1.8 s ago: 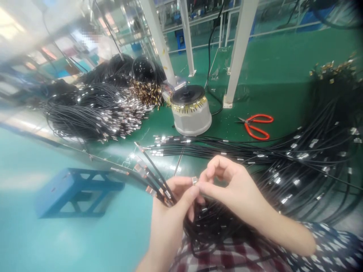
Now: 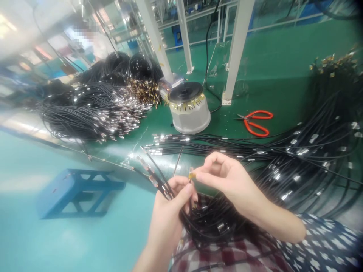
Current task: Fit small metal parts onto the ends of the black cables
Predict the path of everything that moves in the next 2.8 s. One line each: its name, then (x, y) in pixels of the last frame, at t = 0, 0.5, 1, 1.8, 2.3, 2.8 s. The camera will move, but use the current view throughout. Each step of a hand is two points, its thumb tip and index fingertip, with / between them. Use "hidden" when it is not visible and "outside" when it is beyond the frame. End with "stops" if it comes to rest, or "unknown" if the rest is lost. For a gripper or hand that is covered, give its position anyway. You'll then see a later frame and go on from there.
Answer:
left hand: (194, 183)/(191, 188) (192, 182)/(188, 186) (191, 182)/(189, 188) (192, 184)/(193, 197) (196, 183)/(193, 189) (193, 183)/(200, 189)
right hand: (195, 175)/(208, 173) (192, 180)/(199, 166) (192, 178)/(205, 171) (187, 181)/(197, 168) (190, 166)/(193, 171) (193, 172)/(201, 185)

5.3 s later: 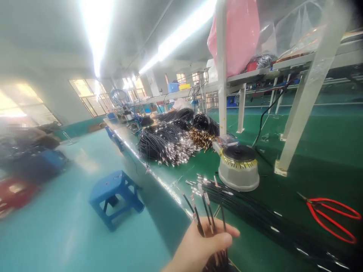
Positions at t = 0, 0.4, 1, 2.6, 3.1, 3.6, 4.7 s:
bundle of black cables with metal plugs: (212, 242) (218, 247) (218, 259) hidden hidden (214, 234) (222, 258)
small piece of yellow tape: hidden hidden hidden hidden hidden (251, 158) (242, 237)
left hand: (234, 235)/(234, 234) (250, 253)/(240, 245) (234, 226)/(231, 234) unknown

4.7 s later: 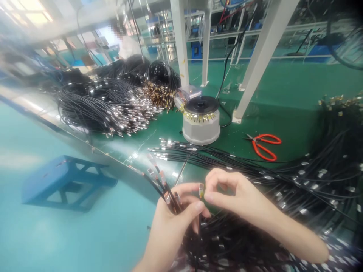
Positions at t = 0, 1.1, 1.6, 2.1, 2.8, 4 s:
small piece of yellow tape: hidden hidden hidden hidden (200, 180) (212, 192)
left hand: (203, 199)/(200, 189) (203, 199)/(198, 194) (202, 199)/(201, 206) (208, 206)/(199, 206) (201, 199)/(207, 214) (203, 197)/(201, 190)
right hand: (204, 195)/(211, 202) (203, 196)/(209, 203) (204, 192)/(208, 202) (204, 195)/(210, 204) (207, 185)/(201, 188) (215, 203)/(216, 199)

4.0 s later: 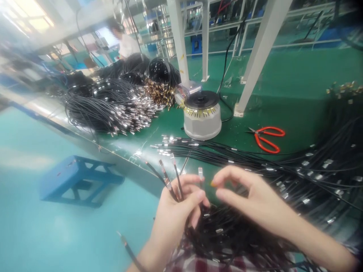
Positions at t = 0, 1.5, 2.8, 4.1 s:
small piece of yellow tape: (213, 184) (217, 187) (210, 189) (199, 185)
left hand: (204, 188)/(202, 182) (213, 200)/(211, 182) (207, 189)/(206, 188) (200, 186)/(196, 196)
right hand: (215, 193)/(216, 189) (219, 192)/(225, 180) (213, 190)/(219, 179) (203, 180)/(216, 173)

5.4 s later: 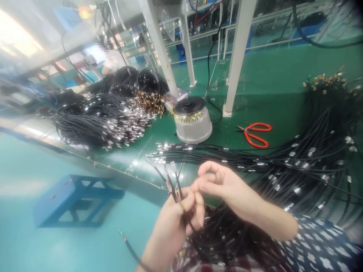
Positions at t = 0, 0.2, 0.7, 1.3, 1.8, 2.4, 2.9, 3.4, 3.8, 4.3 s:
bundle of black cables with metal plugs: (184, 215) (183, 215) (175, 223) (183, 211) (185, 208) (182, 209) (179, 200) (178, 201) (177, 204) (182, 215)
small piece of yellow tape: (193, 190) (187, 207) (222, 161) hidden hidden hidden hidden hidden hidden hidden
small piece of yellow tape: hidden hidden hidden hidden hidden hidden hidden (195, 112) (185, 138) (200, 185)
left hand: (196, 190)/(200, 209) (199, 195)/(206, 205) (185, 188)/(186, 211) (203, 192)/(203, 195) (209, 200)/(204, 195) (204, 191)/(203, 196) (202, 190)/(202, 194) (200, 189)/(201, 194) (200, 188)/(200, 188) (204, 197)/(200, 179)
right hand: (197, 181)/(201, 175) (203, 171)/(205, 171) (206, 169)/(207, 180) (187, 189)/(193, 197) (187, 192)/(194, 196) (204, 143)/(205, 149) (198, 109)/(200, 117) (197, 110)/(200, 112) (191, 143)/(190, 140) (203, 185)/(210, 189)

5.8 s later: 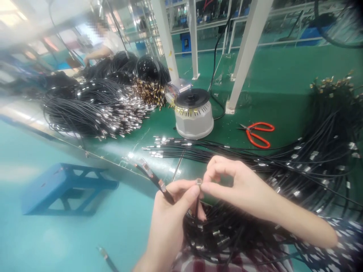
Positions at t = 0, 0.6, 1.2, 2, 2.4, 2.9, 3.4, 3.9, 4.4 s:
bundle of black cables with metal plugs: (180, 213) (179, 213) (180, 216) (177, 217) (180, 212) (176, 214) (180, 217) (182, 220) (182, 221)
small piece of yellow tape: (200, 187) (194, 186) (193, 187) (161, 233) (156, 235) (153, 257) (155, 271) outside outside
left hand: (198, 187)/(200, 189) (194, 184)/(196, 183) (198, 188)/(201, 199) (192, 187)/(203, 203) (167, 170)/(194, 174) (202, 199)/(197, 198) (204, 197)/(199, 190) (206, 199)/(203, 192) (207, 200)/(205, 193)
right hand: (205, 184)/(208, 192) (200, 184)/(203, 195) (194, 183)/(205, 194) (198, 184)/(197, 193) (177, 222)/(191, 215) (204, 189)/(206, 188) (206, 194)/(214, 182) (204, 195)/(218, 182) (206, 191)/(220, 182)

